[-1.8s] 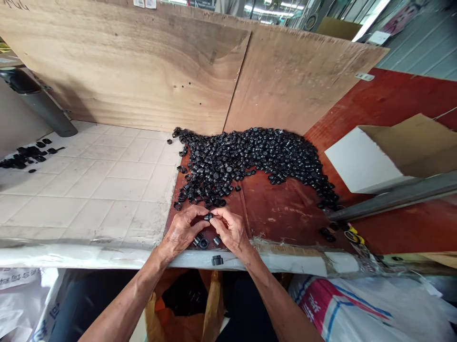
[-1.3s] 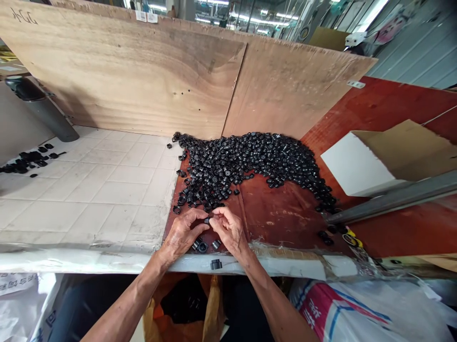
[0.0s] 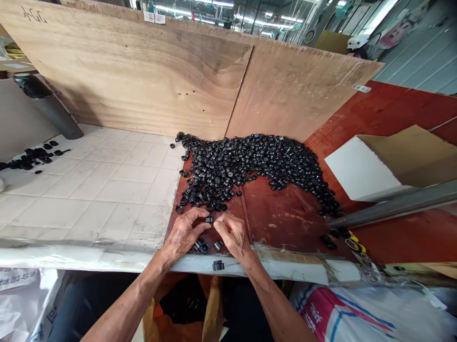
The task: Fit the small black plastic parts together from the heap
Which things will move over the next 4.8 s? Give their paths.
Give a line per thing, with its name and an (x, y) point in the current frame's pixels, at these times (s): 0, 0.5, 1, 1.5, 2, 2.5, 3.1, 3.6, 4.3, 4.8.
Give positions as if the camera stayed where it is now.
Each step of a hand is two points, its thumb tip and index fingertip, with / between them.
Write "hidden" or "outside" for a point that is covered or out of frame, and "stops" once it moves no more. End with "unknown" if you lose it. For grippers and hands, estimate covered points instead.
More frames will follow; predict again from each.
left hand: (208, 223)/(209, 216) (209, 224)/(211, 218) (210, 226)/(211, 218) (206, 227)/(212, 223) (208, 242)/(217, 247) (187, 250)/(187, 254) (190, 225)/(189, 209) (191, 225)/(193, 218) (189, 224)/(190, 218) (195, 224)/(196, 216)
right hand: (216, 221)/(220, 234) (215, 223)/(214, 222) (215, 221)/(214, 222) (211, 221)/(212, 223) (211, 267)/(212, 244) (201, 285)/(203, 273) (213, 223)/(214, 210) (206, 224)/(206, 220) (203, 222)/(196, 216) (202, 222)/(199, 219)

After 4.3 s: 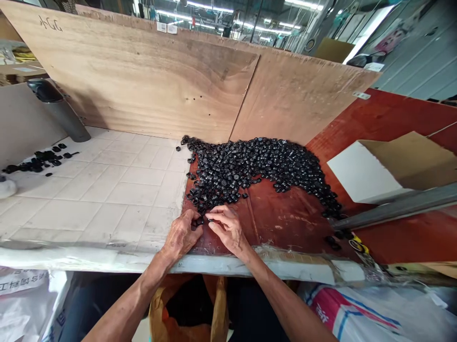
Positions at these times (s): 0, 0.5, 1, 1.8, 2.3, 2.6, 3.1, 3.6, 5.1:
small black plastic fitting: (199, 221) (206, 222) (207, 221) (207, 222) (206, 220) (206, 219) (207, 219) (205, 228) (214, 245)
left hand: (198, 226)/(200, 220) (205, 226)/(206, 219) (205, 225)/(208, 217) (208, 225)/(211, 218) (205, 224)/(207, 215) (204, 223)/(207, 214) (206, 224)/(206, 217) (206, 231)/(206, 231) (204, 225)/(207, 214)
right hand: (213, 223)/(206, 218) (213, 224)/(210, 221) (211, 221)/(208, 219) (212, 221)/(210, 217) (212, 221)/(215, 233) (210, 224)/(213, 230) (213, 222)/(210, 221) (211, 224)/(212, 229) (210, 224)/(208, 221)

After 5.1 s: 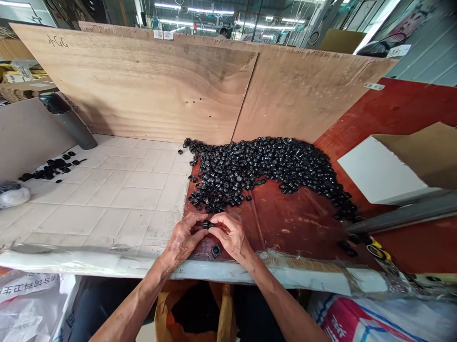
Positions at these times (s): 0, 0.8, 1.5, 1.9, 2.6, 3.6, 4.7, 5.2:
left hand: (206, 229)/(209, 218) (207, 230)/(206, 225) (209, 230)/(207, 225) (209, 229)/(206, 224) (209, 231)/(208, 226) (209, 230)/(207, 225) (208, 232)/(207, 227) (208, 234)/(208, 232)
right hand: (211, 227)/(210, 224) (214, 227)/(210, 225) (213, 227)/(211, 225) (213, 228)/(211, 228) (213, 223)/(216, 236) (214, 225)/(215, 232) (214, 228)/(212, 229) (211, 228)/(212, 233)

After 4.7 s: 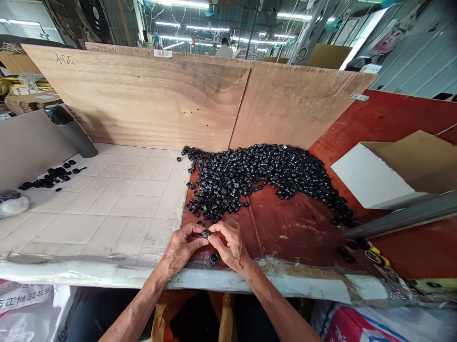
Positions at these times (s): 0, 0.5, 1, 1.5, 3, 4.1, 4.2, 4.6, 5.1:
small black plastic fitting: (206, 234) (204, 238) (212, 250) stops
left hand: (206, 239)/(205, 234) (206, 242)/(205, 240) (199, 228)/(200, 222) (203, 233)/(206, 227) stops
right hand: (211, 235)/(210, 236) (209, 235)/(209, 240) (222, 224)/(215, 219) (210, 230)/(207, 227) (212, 232)/(206, 230) (212, 231)/(207, 230) (212, 232)/(206, 232) (211, 230)/(209, 218) (210, 230)/(215, 241)

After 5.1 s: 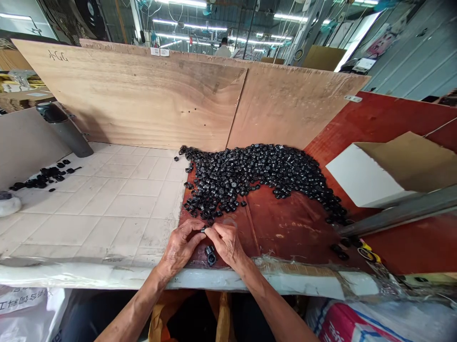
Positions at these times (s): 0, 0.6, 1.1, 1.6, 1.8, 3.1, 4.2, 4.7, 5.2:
left hand: (204, 234)/(204, 229) (204, 235)/(207, 231) (204, 232)/(205, 228) (205, 235)/(208, 230) (204, 234)/(206, 229) (204, 243)/(213, 239) (211, 228)/(195, 195) (206, 245)/(191, 213) (195, 237)/(195, 231)
right hand: (208, 229)/(213, 241) (210, 226)/(214, 240) (209, 230)/(207, 231) (209, 230)/(208, 231) (209, 231)/(209, 231) (216, 245)/(214, 242) (225, 216)/(235, 194) (216, 233)/(216, 216) (212, 233)/(207, 225)

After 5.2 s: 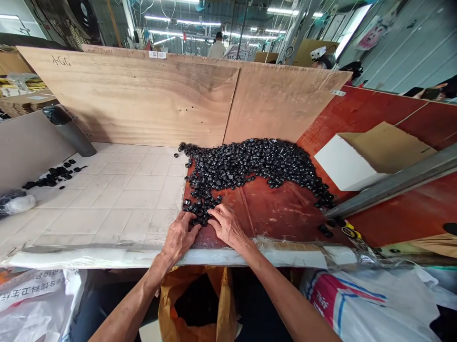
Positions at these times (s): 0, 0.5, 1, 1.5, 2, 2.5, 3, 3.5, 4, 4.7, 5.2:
left hand: (197, 223)/(196, 219) (196, 228)/(199, 220) (197, 230)/(197, 222) (200, 229)/(200, 221) (200, 229)/(200, 223) (198, 228)/(198, 222) (198, 228)/(199, 222) (198, 228)/(199, 222) (200, 229)/(200, 223) (199, 234)/(203, 232) (198, 236)/(204, 236)
right hand: (212, 220)/(207, 213) (210, 222)/(208, 220) (209, 224)/(211, 222) (204, 225)/(205, 221) (206, 225)/(204, 225) (204, 228)/(206, 231) (205, 228)/(206, 228) (205, 227)/(203, 224) (206, 227)/(203, 222) (205, 230)/(206, 232) (205, 232)/(207, 235)

